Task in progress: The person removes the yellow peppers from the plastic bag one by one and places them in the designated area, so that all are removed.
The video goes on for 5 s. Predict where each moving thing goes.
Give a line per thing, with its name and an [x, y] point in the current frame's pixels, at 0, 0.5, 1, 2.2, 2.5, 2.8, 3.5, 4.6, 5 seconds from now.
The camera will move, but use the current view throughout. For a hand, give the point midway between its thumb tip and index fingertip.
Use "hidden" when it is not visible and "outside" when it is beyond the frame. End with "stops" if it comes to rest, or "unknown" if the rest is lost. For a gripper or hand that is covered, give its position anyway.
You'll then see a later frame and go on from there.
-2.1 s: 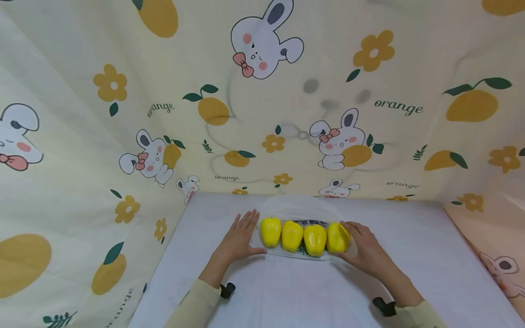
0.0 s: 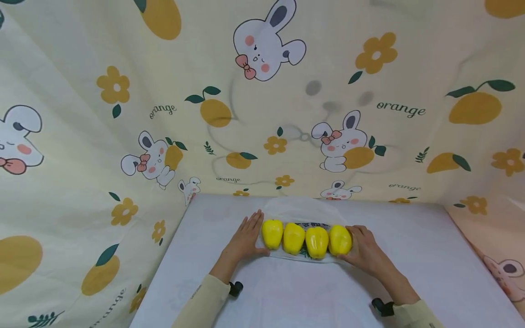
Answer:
yellow pepper: [340, 240] [341, 242] [342, 241] [336, 267] [334, 279] [333, 285] stops
right hand: [346, 242] [347, 243] [349, 242] [342, 267] [339, 280] [337, 285] [337, 285] [337, 251] [332, 242]

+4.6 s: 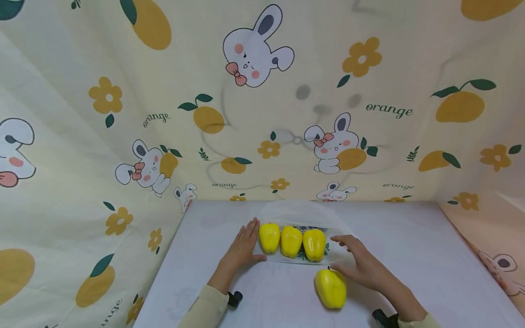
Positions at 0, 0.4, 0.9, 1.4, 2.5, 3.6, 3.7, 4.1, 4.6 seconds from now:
yellow pepper: [314, 244] [314, 244] [314, 244] [314, 244] [314, 244] [321, 242] [323, 243] [332, 247] [346, 257]
right hand: [335, 252] [329, 244] [323, 243] [320, 244] [320, 244] [326, 241] [328, 242] [338, 246] [353, 255]

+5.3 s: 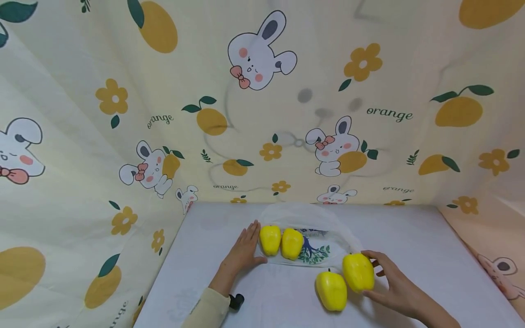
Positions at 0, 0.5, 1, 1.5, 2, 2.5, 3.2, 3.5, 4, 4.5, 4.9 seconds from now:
yellow pepper: [358, 272] [361, 282] [361, 286] [360, 288] [360, 290] stops
right hand: [363, 271] [366, 281] [365, 284] [364, 286] [364, 286] [355, 270] [333, 245] [323, 240] [310, 236] [304, 239] [300, 240]

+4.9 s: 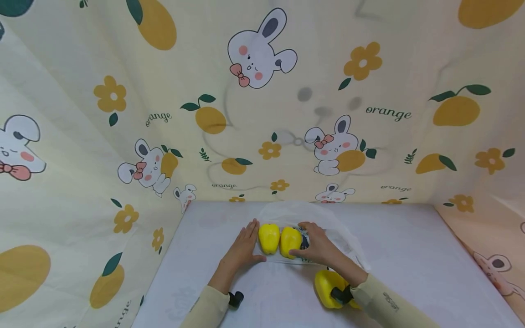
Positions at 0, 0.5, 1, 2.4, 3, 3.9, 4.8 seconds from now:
yellow pepper: [290, 242] [290, 242] [290, 242] [293, 241] [295, 240] [311, 237] [335, 240]
right hand: [299, 238] [298, 241] [297, 241] [300, 243] [303, 241] [319, 238] [345, 240]

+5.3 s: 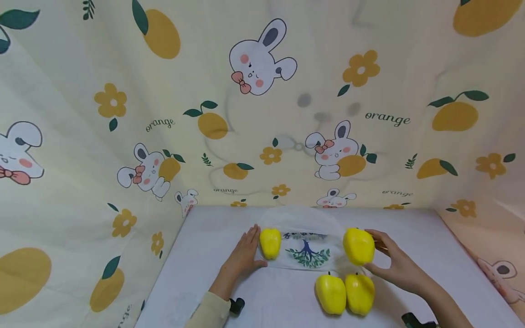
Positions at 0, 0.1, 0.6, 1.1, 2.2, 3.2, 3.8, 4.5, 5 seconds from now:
yellow pepper: [358, 246] [362, 247] [377, 255] [385, 267] [389, 288] stops
right hand: [366, 247] [369, 248] [385, 257] [395, 268] [397, 286] [390, 278] [371, 262] [344, 244] [324, 239]

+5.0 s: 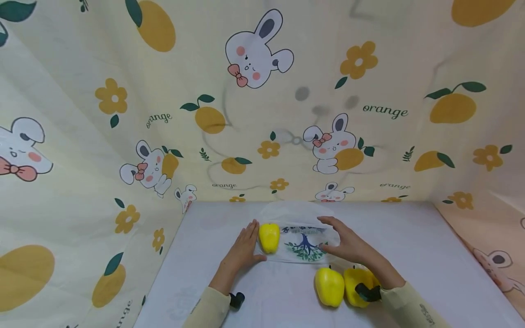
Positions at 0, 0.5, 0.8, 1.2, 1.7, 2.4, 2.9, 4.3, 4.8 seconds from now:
yellow pepper: [269, 238] [269, 238] [269, 238] [269, 238] [269, 238] [270, 236] [269, 236] [293, 228] [308, 230]
right hand: [323, 232] [302, 230] [294, 229] [284, 232] [279, 235] [278, 235] [277, 235] [301, 228] [316, 231]

